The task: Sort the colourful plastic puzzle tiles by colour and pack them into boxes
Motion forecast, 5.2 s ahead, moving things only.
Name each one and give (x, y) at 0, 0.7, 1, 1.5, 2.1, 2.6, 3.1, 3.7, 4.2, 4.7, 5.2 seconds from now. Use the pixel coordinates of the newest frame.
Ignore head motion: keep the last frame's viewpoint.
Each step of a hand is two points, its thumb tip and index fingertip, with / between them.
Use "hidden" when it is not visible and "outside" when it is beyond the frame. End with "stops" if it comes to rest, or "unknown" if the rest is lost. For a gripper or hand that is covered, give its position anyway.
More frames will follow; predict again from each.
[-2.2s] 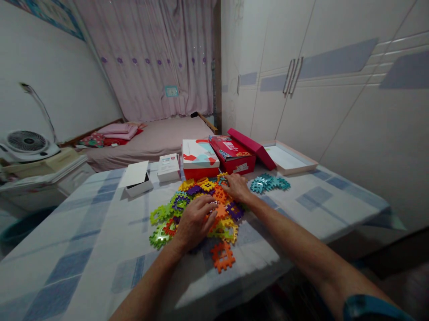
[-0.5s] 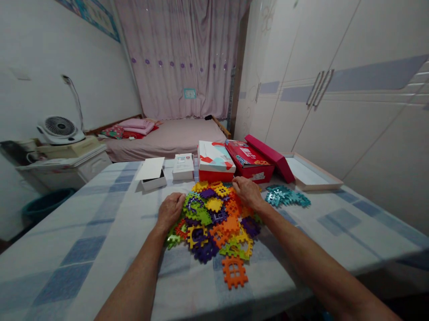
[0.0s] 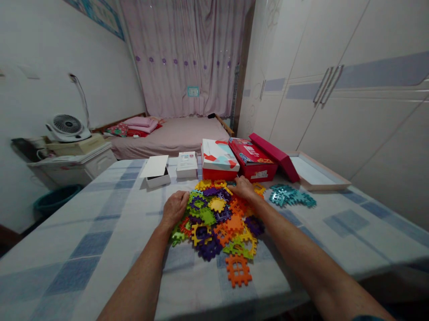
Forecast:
bunch of teal tiles: hidden (216, 183) (207, 188) (207, 189) (207, 186) (213, 186) (299, 180) (292, 189) hidden hidden hidden
left hand: (188, 192)/(190, 198) (198, 197)/(199, 198) (199, 200)/(201, 198) (195, 199)/(199, 191) (199, 197)/(199, 192) (201, 193)/(200, 187) (194, 192)/(196, 191) (197, 194)/(198, 193) (197, 194)/(198, 193) (195, 194)/(197, 192) (200, 198)/(203, 198)
right hand: (229, 186)/(234, 185) (218, 187)/(217, 188) (210, 192)/(207, 191) (211, 193)/(210, 194) (210, 187)/(211, 188) (216, 184)/(215, 181) (298, 180)/(297, 173) (293, 186)/(293, 176) (279, 205)/(285, 194) (266, 195)/(264, 185) (239, 194)/(238, 189)

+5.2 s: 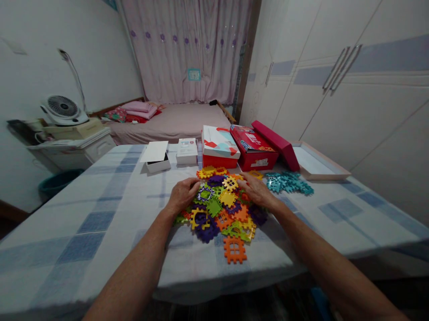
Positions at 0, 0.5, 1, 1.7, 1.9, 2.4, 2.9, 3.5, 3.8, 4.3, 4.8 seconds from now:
teal puzzle tile: hidden hidden hidden hidden hidden hidden hidden (220, 184) (216, 182) (209, 183) (207, 183)
left hand: (200, 183)/(203, 183) (204, 183)/(205, 182) (195, 177)/(197, 178) (212, 202)/(213, 192) (201, 191)/(201, 187) (195, 186)/(196, 187) (198, 188)/(198, 186) (198, 188)/(200, 186) (198, 188)/(200, 186) (204, 188)/(207, 183) (203, 188)/(204, 181)
right hand: (238, 180)/(238, 175) (224, 183)/(221, 183) (218, 181)/(224, 177) (221, 184)/(221, 175) (223, 183)/(221, 176) (219, 186)/(223, 185) (219, 189)/(220, 182) (220, 187)/(219, 181) (222, 181)/(221, 179) (215, 184)/(216, 181) (213, 184)/(211, 184)

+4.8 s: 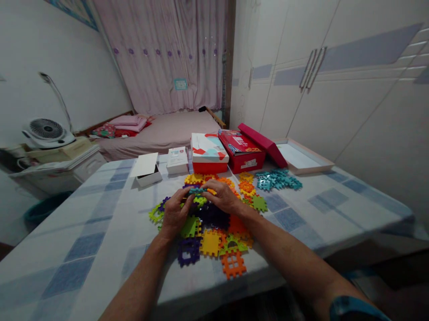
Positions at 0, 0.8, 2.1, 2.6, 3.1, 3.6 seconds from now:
teal puzzle tile: (196, 191) (284, 174) hidden hidden hidden hidden
left hand: (193, 196)/(194, 190) (187, 194)/(190, 192) (256, 273)/(264, 249) (233, 222)/(237, 217) (189, 188)/(192, 188) (192, 189)/(194, 191)
right hand: (202, 192)/(201, 191) (283, 175)/(281, 169) (248, 190)/(245, 187) (242, 182)/(241, 178) (242, 188)/(241, 179) (243, 183)/(240, 179)

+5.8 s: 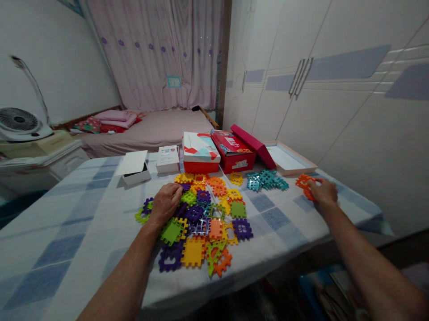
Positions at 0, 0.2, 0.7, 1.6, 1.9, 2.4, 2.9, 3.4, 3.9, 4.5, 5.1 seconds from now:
bunch of orange tiles: hidden hidden hidden (236, 190) (216, 230) (218, 219) (214, 185) (211, 184) (219, 173) (213, 185) (214, 187)
left hand: (181, 188)/(184, 191) (182, 188)/(184, 192) (182, 188)/(184, 191) (205, 205)/(209, 204) (204, 204)/(208, 203) (221, 277)/(227, 262) (222, 258)/(224, 252) (221, 259)/(223, 251) (212, 221)/(216, 212) (212, 190)/(207, 190) (210, 194)/(209, 191)
right hand: (308, 180)/(313, 181) (287, 182)/(284, 178) (242, 200)/(238, 198) (238, 188)/(238, 185) (217, 232)/(217, 231) (223, 212)/(222, 209) (217, 179)/(218, 177) (214, 192)/(213, 179) (218, 176)/(220, 174) (218, 189)/(215, 184) (223, 183)/(215, 185)

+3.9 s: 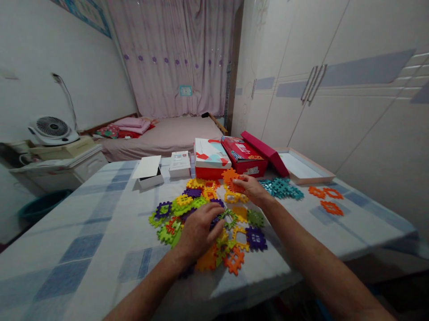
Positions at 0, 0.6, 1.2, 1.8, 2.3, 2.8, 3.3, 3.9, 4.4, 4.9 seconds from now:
orange window tile: (234, 260) (234, 260) (234, 260) (234, 260) (234, 260) (234, 260) (234, 260) (234, 260) (230, 252) (228, 253)
bunch of orange tiles: (232, 180) (228, 192) (228, 194) (230, 192) (275, 192) (323, 189) (323, 194) stops
solid orange square tile: hidden hidden hidden hidden (234, 205) (234, 205) (232, 206) (234, 236) (229, 248) (228, 252)
solid yellow square tile: (207, 258) (207, 258) (207, 258) (207, 258) (207, 258) (207, 258) (207, 258) (209, 256) (207, 235) (197, 230)
left hand: (225, 228)/(229, 220) (225, 197)/(219, 197) (222, 201)/(221, 198) (215, 196)/(213, 197) (208, 193)/(204, 193) (205, 191)/(201, 192) (179, 192)/(178, 188) (213, 267)/(216, 247) (203, 242)/(207, 226) (200, 234)/(201, 223)
right hand: (230, 183)/(231, 180) (230, 196)/(227, 191) (235, 190)/(226, 192) (236, 190)/(234, 190) (277, 191)/(278, 191) (323, 184)/(325, 180) (235, 213)/(231, 201) (241, 243)/(233, 223) (231, 257)/(225, 241) (232, 261)/(227, 252)

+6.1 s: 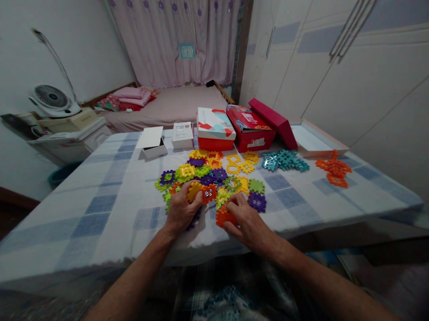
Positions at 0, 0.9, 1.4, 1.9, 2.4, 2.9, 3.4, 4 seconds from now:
orange window tile: (226, 217) (328, 163) hidden hidden hidden hidden hidden hidden
solid orange square tile: (226, 215) (330, 162) hidden hidden hidden hidden hidden hidden
solid yellow square tile: (194, 191) (212, 173) (213, 180) (208, 180) stops
orange puzzle tile: hidden hidden hidden (214, 157) (214, 157) (214, 157) (213, 152) (220, 147)
left hand: (201, 192)/(198, 184) (212, 181)/(214, 175) (209, 183)/(211, 180) (196, 173)/(200, 172) (195, 159)/(193, 151) (202, 160)/(198, 156) (192, 167)/(197, 162) (203, 157)/(199, 150)
right hand: (228, 223)/(225, 217) (326, 164)/(326, 160) (329, 161)/(328, 158) (339, 156)/(339, 149) (225, 163)/(219, 154) (229, 159)/(229, 160) (213, 162)/(219, 156) (224, 153)/(222, 153)

